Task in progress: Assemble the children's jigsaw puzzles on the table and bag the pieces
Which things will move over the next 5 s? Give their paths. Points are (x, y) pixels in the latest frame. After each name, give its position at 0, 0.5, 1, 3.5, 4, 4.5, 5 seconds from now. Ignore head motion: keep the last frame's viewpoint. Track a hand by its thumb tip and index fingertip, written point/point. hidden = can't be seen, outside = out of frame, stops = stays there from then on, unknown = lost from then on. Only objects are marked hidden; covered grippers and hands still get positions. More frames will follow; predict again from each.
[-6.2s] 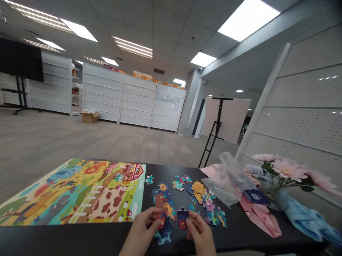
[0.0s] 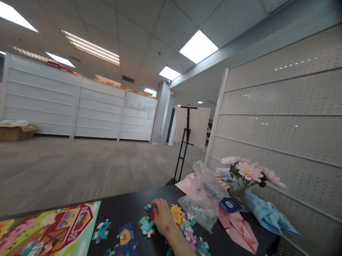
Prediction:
yellow and navy puzzle piece: hidden hidden hidden (172, 220) (172, 218) (115, 231) (99, 233)
purple and pink puzzle piece: hidden hidden hidden hidden hidden (125, 228) (115, 237)
right hand: (159, 211)/(151, 206) (158, 211)/(151, 206) (155, 208)/(149, 206) (170, 221)/(170, 212) (168, 214)/(169, 207) (122, 227)/(125, 205) (121, 221)/(124, 204)

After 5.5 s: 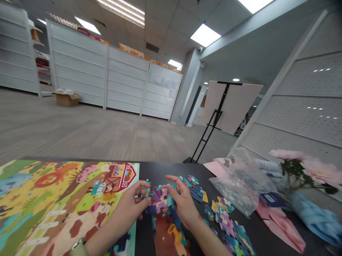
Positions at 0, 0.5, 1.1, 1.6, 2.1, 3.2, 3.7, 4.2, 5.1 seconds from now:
yellow and navy puzzle piece: (144, 193) (144, 193) (144, 191) (138, 191) (137, 189) (138, 193) (139, 188) (143, 195) hidden
purple and pink puzzle piece: (159, 201) (158, 199) (148, 200) (152, 194) (151, 193) (144, 206) hidden hidden hidden
teal and white puzzle piece: (171, 199) (172, 198) (165, 193) (169, 196) (167, 195) (158, 212) (167, 196) (159, 200) (168, 188)
left hand: (155, 198)/(151, 189) (151, 199)/(150, 193) (151, 192)/(147, 184) (151, 190)/(148, 185) (151, 190)/(146, 183) (154, 193)/(145, 191) (147, 189)/(146, 179) (155, 195)/(151, 190) (111, 255)/(132, 209)
right hand: (168, 185)/(166, 178) (177, 183)/(167, 178) (163, 191)/(168, 179) (179, 181)/(171, 175) (164, 194)/(167, 184) (153, 206)/(153, 196) (167, 185)/(167, 193) (158, 191)/(160, 201) (169, 182)/(167, 177)

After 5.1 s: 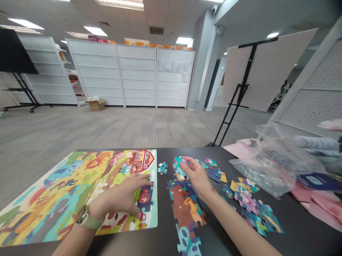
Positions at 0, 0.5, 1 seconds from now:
dark blue fox-head puzzle piece: (145, 193) (162, 197) (163, 195)
dark blue fox-body puzzle piece: (144, 206) (163, 209) (165, 205)
left hand: (139, 214)/(152, 184) (162, 213)/(168, 191) (163, 211)/(170, 186)

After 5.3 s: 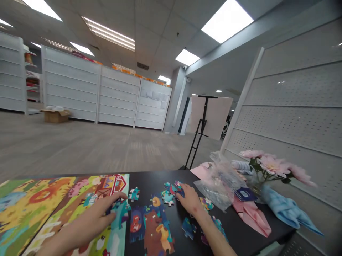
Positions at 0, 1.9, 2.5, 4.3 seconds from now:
teal and white puzzle piece: (121, 211) hidden (110, 204) (110, 204)
red and teal puzzle piece: (175, 188) (171, 184) (143, 200) (153, 185)
right hand: (180, 193)/(179, 187) (170, 176)/(173, 178) (147, 196)/(145, 195) (159, 185)/(155, 187)

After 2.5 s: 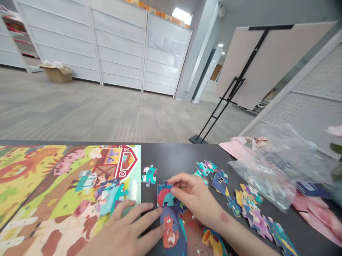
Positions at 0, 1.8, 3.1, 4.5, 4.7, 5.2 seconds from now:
yellow and navy puzzle piece: hidden hidden hidden (128, 193) (168, 206) (184, 185)
purple and pink puzzle piece: hidden hidden (122, 218) hidden (106, 235) (106, 235)
red and teal puzzle piece: (165, 196) (178, 169) (179, 174) (184, 175) stops
right hand: (171, 188)/(167, 184) (187, 169)/(181, 171) (186, 176)/(179, 178) (209, 169)/(206, 171) (191, 191)/(185, 185) (188, 180)/(185, 178)

